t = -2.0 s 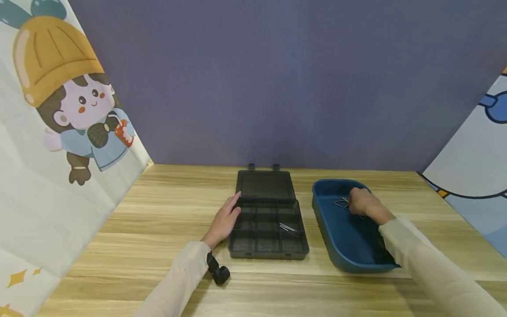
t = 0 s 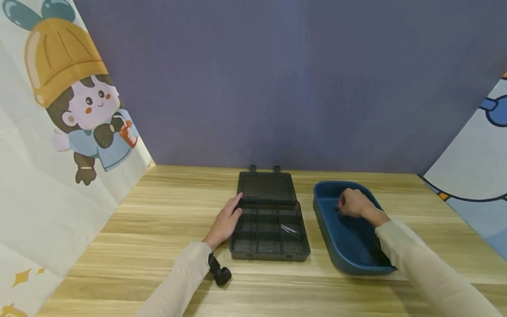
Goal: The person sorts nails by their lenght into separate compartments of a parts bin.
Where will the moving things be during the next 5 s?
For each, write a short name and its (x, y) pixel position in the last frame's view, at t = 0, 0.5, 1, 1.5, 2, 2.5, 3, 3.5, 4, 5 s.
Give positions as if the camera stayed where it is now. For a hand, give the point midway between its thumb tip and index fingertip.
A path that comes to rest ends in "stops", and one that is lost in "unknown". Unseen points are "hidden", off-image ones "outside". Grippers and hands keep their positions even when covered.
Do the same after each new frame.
long silver nail: (337, 208) (340, 203) (337, 202) (325, 200) (315, 200) (303, 204) (289, 213) (285, 216) (283, 220) (286, 226)
right hand: (346, 213) (350, 207) (348, 204) (335, 204) (325, 205) (312, 208) (300, 216) (293, 219) (294, 224) (295, 224)

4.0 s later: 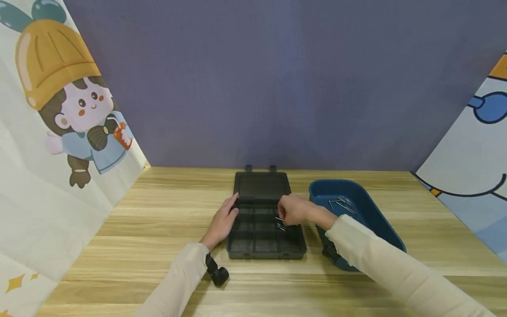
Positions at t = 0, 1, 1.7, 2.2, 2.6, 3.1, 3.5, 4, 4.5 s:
right hand: (290, 222) (292, 222) (310, 205) (328, 203) (338, 201) (346, 204) (345, 205) stops

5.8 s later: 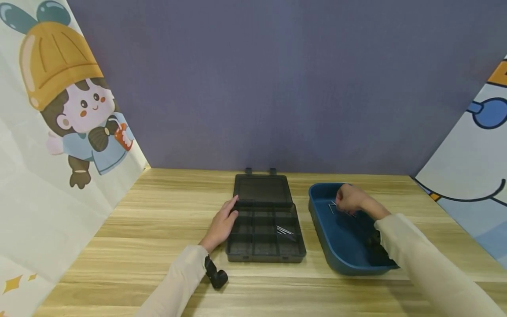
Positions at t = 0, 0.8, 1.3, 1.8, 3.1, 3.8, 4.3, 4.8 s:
long silver nail: (335, 204) (330, 203) (317, 205) (307, 208) (288, 219) (283, 230) hidden hidden
right hand: (343, 210) (338, 206) (324, 209) (313, 211) (296, 222) (297, 218) (311, 213) (322, 210)

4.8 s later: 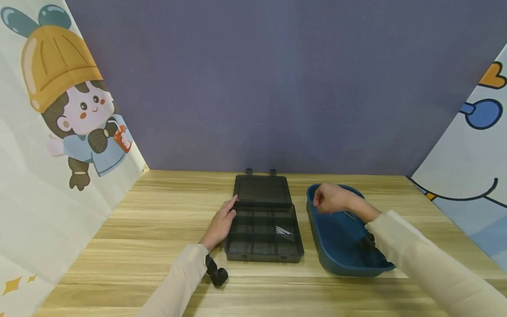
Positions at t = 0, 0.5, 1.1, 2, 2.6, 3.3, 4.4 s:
right hand: (320, 210) (330, 209) (338, 208) (339, 208) (340, 212) (340, 216) (346, 209)

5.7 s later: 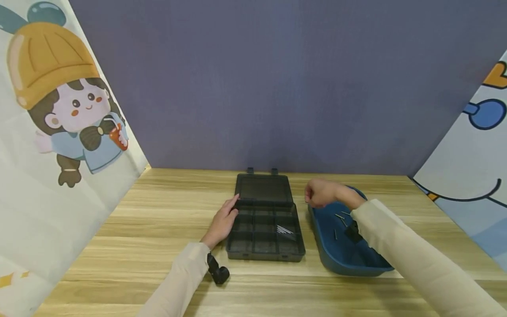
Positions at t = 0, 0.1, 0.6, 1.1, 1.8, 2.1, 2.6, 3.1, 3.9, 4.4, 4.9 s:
short silver nail: (307, 203) (304, 203) (286, 206) hidden hidden hidden hidden hidden hidden hidden hidden
right hand: (314, 205) (312, 205) (294, 207) (291, 208) (312, 220) (322, 225) (336, 232) (341, 236) (342, 235) (345, 238) (344, 239)

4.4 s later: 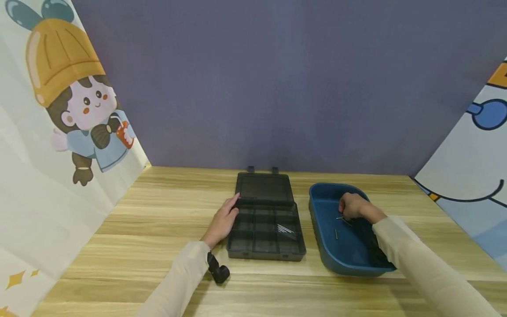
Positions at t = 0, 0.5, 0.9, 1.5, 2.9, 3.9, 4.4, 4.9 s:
short silver nail: hidden hidden (343, 213) (342, 210) (309, 197) (289, 204) (285, 207) hidden
right hand: (350, 217) (350, 218) (349, 216) (351, 210) (317, 199) (295, 204) stops

